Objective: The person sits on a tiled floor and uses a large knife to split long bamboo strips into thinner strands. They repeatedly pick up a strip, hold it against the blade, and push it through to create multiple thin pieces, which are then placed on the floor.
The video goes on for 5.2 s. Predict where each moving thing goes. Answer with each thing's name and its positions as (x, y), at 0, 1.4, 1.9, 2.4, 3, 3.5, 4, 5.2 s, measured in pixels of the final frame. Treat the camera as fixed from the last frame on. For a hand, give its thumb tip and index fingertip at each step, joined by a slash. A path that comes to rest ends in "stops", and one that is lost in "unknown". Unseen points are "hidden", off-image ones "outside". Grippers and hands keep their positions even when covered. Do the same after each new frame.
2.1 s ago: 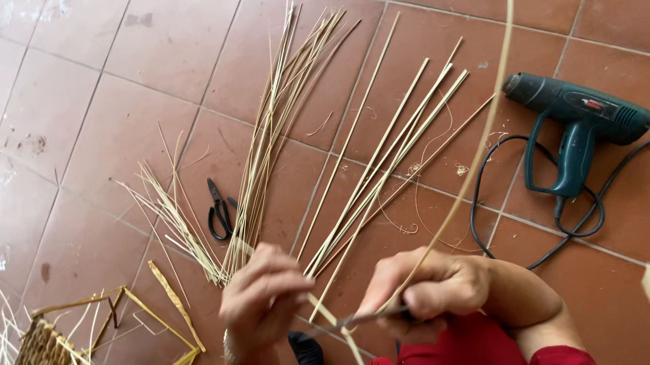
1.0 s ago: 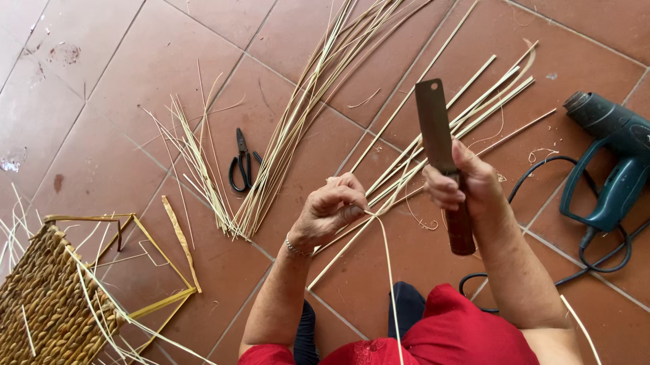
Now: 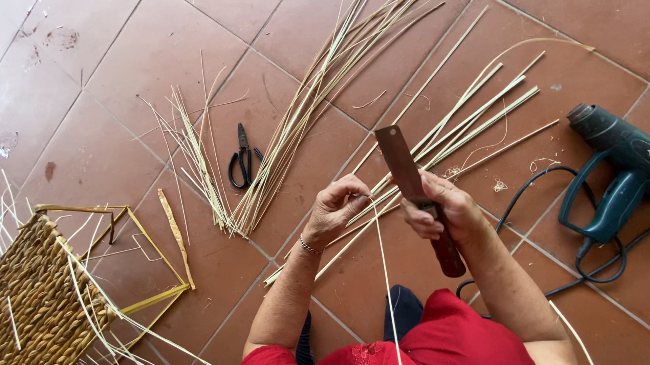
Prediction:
large knife with wooden handle: (418, 198) (422, 174) (419, 177) (402, 180) (403, 177) (419, 191) (436, 184) (402, 202)
split bamboo strip: (387, 279) (374, 280) (375, 279) (617, 165) (349, 135) (315, 104) (360, 77) (360, 77)
thin bamboo strand: (467, 93) (475, 103) (478, 100) (461, 93) (466, 83) (344, 78) (362, 62) (362, 62)
long bamboo strip: (400, 117) (400, 117) (400, 117) (400, 117) (400, 117) (400, 117) (400, 117) (414, 154)
left hand: (368, 201)/(370, 197) (354, 206)/(358, 201) (360, 209)/(360, 203) (326, 187)/(331, 194) (324, 176)/(328, 178) (259, 205)/(261, 209) (268, 192)/(261, 191) (355, 195)/(357, 195)
right hand: (428, 174)/(396, 181) (419, 150)/(407, 160) (416, 154)/(403, 165) (397, 161)/(380, 165) (400, 156)/(378, 148) (417, 167)/(396, 167) (440, 157)/(422, 164) (395, 184)/(382, 172)

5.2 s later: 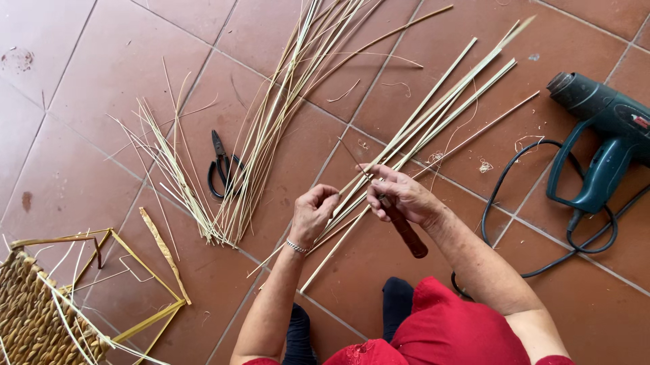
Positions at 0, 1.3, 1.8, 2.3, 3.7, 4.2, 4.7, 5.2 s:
large knife with wooden handle: (384, 200) (431, 151) (410, 157) (435, 143) (373, 190) (400, 163) (450, 129) (494, 106)
long bamboo strip: (391, 154) (422, 166) (384, 195) (387, 196) (390, 155) (374, 185) (380, 198) (388, 198)
left hand: (336, 196)/(338, 195) (308, 224)/(309, 222) (330, 210)/(332, 207) (313, 222)/(316, 221) (348, 186)/(351, 183) (326, 211)/(329, 210) (299, 224)/(302, 223) (283, 227)/(287, 225)
right hand: (375, 183)/(361, 170) (426, 143)/(420, 139) (400, 160)/(396, 152) (429, 136)/(425, 133) (367, 187)/(360, 178) (397, 157)/(394, 148) (448, 120)/(447, 109) (495, 92)/(495, 84)

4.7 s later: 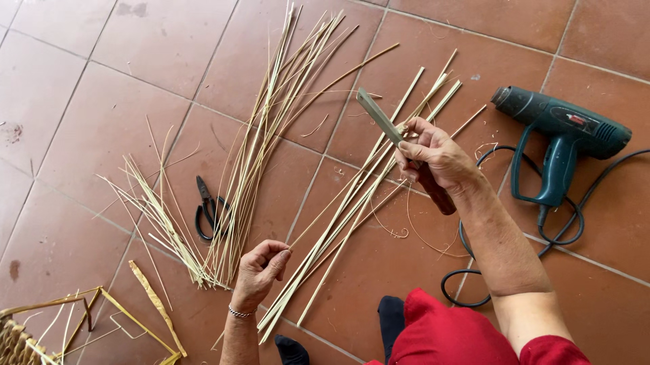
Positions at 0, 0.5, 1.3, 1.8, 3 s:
large knife with wooden handle: (406, 150) (439, 127) (423, 178) (365, 192) (359, 197)
long bamboo strip: (330, 203) (330, 204) (170, 157) (332, 179) (363, 163)
left hand: (286, 253)/(289, 252) (272, 258)/(275, 257) (127, 179)/(119, 183) (321, 191)/(323, 189) (309, 228)/(307, 230)
right hand: (402, 142)/(401, 133) (437, 116)/(436, 109) (416, 156)/(392, 138) (359, 183)/(347, 168) (349, 193)/(343, 187)

